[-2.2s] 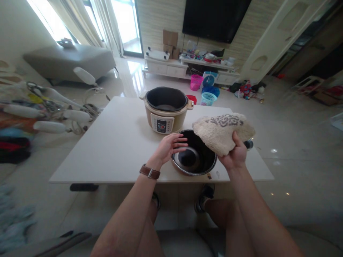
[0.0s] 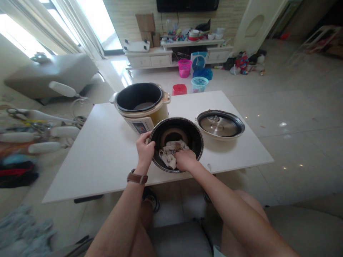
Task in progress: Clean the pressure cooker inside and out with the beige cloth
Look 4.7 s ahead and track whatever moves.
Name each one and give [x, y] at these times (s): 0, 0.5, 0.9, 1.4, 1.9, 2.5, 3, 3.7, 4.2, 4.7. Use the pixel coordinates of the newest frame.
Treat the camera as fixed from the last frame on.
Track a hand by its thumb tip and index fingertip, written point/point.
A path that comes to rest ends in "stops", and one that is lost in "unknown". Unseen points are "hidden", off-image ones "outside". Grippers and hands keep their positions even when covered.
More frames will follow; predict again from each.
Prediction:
beige patterned cloth: [174, 153] [173, 155] [166, 153] [174, 149] [178, 147] [171, 151] [173, 151] [177, 149] [174, 149] [175, 152]
black inner cooker pot: [176, 144] [172, 150] [173, 150] [178, 147] [180, 143] [175, 143] [173, 146] [178, 145] [178, 143] [176, 147]
left hand: [154, 143]/[154, 132] [157, 143]/[157, 129] [155, 145]/[158, 129] [160, 144]/[163, 132] [160, 144]/[162, 129] [156, 141]/[154, 133] [154, 146]/[157, 131] [159, 147]/[160, 132] [160, 145]/[158, 133] [154, 144]/[156, 132]

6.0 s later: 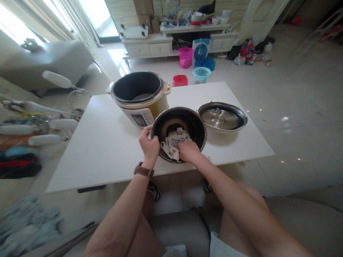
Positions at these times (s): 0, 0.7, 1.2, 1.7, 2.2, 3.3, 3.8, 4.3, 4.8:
beige patterned cloth: [176, 142] [175, 143] [172, 141] [178, 140] [177, 141] [170, 142] [170, 145] [172, 144] [175, 142]
black inner cooker pot: [178, 134] [175, 138] [180, 135] [180, 134] [178, 138] [176, 134] [171, 138] [175, 137] [177, 136]
left hand: [155, 138]/[156, 128] [152, 135]/[154, 123] [157, 137]/[157, 126] [157, 137]/[156, 127] [155, 139]/[158, 121] [155, 139]/[153, 127] [149, 138]/[151, 124] [153, 139]/[155, 124] [156, 138]/[157, 123]
right hand: [180, 152]/[177, 152] [180, 152]/[178, 153] [174, 152]/[169, 150] [182, 150]/[180, 150] [181, 150]/[180, 152] [172, 154]/[169, 153] [176, 154]/[175, 156] [175, 154]/[172, 153] [181, 151]/[179, 150]

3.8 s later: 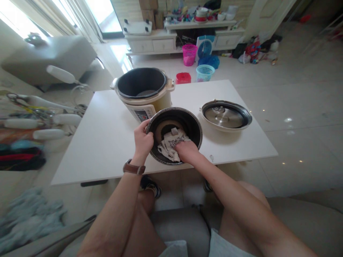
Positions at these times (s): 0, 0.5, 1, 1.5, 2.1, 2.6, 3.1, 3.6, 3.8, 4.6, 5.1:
beige patterned cloth: [173, 143] [175, 142] [178, 139] [179, 139] [180, 138] [179, 140] [179, 140] [180, 139] [180, 139] [178, 141] [177, 141]
black inner cooker pot: [175, 136] [179, 134] [181, 133] [183, 133] [184, 134] [184, 134] [182, 132] [184, 133] [185, 134] [179, 134] [179, 134]
left hand: [152, 135]/[155, 121] [157, 136]/[159, 120] [159, 135]/[161, 120] [161, 134]/[163, 120] [162, 133]/[164, 121] [162, 131]/[165, 121] [160, 131]/[161, 120] [162, 131]/[163, 119] [163, 130]/[165, 120] [156, 133]/[157, 123] [158, 135]/[160, 119]
right hand: [179, 151]/[178, 153] [178, 151]/[175, 150] [184, 148]/[181, 148] [185, 148]/[183, 147] [183, 149]/[181, 148] [183, 151]/[179, 147] unknown

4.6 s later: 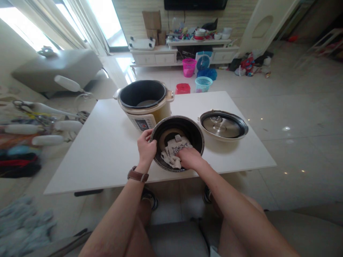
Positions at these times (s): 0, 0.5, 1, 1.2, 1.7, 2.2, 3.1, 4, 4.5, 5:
left hand: [155, 142]/[156, 132] [156, 144]/[159, 128] [158, 145]/[160, 129] [159, 145]/[161, 129] [156, 144]/[161, 131] [158, 145]/[164, 131] [153, 141]/[156, 130] [157, 144]/[162, 130] [156, 143]/[155, 131] [152, 143]/[157, 130]
right hand: [181, 161]/[177, 160] [179, 159]/[177, 159] [173, 158]/[168, 156] [181, 156]/[178, 155] [181, 158]/[181, 157] [172, 160]/[169, 157] [178, 160]/[177, 160] [171, 159]/[167, 157] [180, 156]/[178, 157] [178, 158]/[176, 159]

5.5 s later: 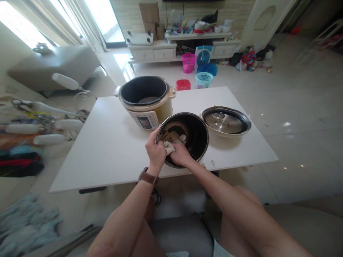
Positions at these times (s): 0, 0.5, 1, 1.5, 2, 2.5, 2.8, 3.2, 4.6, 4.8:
beige patterned cloth: [171, 141] [179, 146] [182, 142] [176, 144] [177, 145] [183, 141] [183, 142] [182, 142] [179, 145] [177, 145]
black inner cooker pot: [183, 139] [184, 141] [185, 137] [182, 139] [181, 138] [186, 136] [184, 139] [182, 139] [175, 142] [179, 141]
left hand: [160, 142]/[162, 127] [161, 142]/[165, 127] [162, 141]/[164, 128] [160, 140]/[165, 126] [159, 140]/[162, 127] [163, 143]/[165, 130] [159, 139]/[159, 129] [160, 139]/[165, 125] [155, 138]/[157, 126] [157, 139]/[159, 127]
right hand: [170, 151]/[166, 152] [183, 153]/[181, 152] [185, 150]/[183, 151] [179, 154]/[175, 154] [184, 154]/[180, 154] [187, 149]/[184, 150] [185, 150]/[184, 151] [184, 151]/[182, 152] [180, 153]/[179, 155] [178, 155]/[175, 155]

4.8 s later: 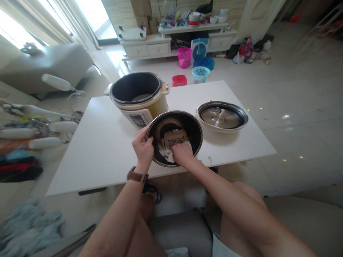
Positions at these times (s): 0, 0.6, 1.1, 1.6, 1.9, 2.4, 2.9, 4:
black inner cooker pot: [174, 138] [176, 135] [180, 137] [180, 137] [180, 137] [181, 137] [178, 135] [175, 138]
left hand: [152, 137]/[153, 125] [154, 137]/[155, 124] [156, 137]/[160, 125] [157, 137]/[160, 125] [156, 137]/[160, 125] [159, 137]/[162, 127] [156, 137]/[155, 127] [153, 138]/[155, 125]
right hand: [175, 153]/[172, 153] [181, 149]/[180, 150] [182, 150]/[180, 151] [182, 150]/[180, 150] [181, 150]/[179, 151] [172, 152]/[169, 151] [176, 154]/[173, 152] [169, 152]/[164, 151]

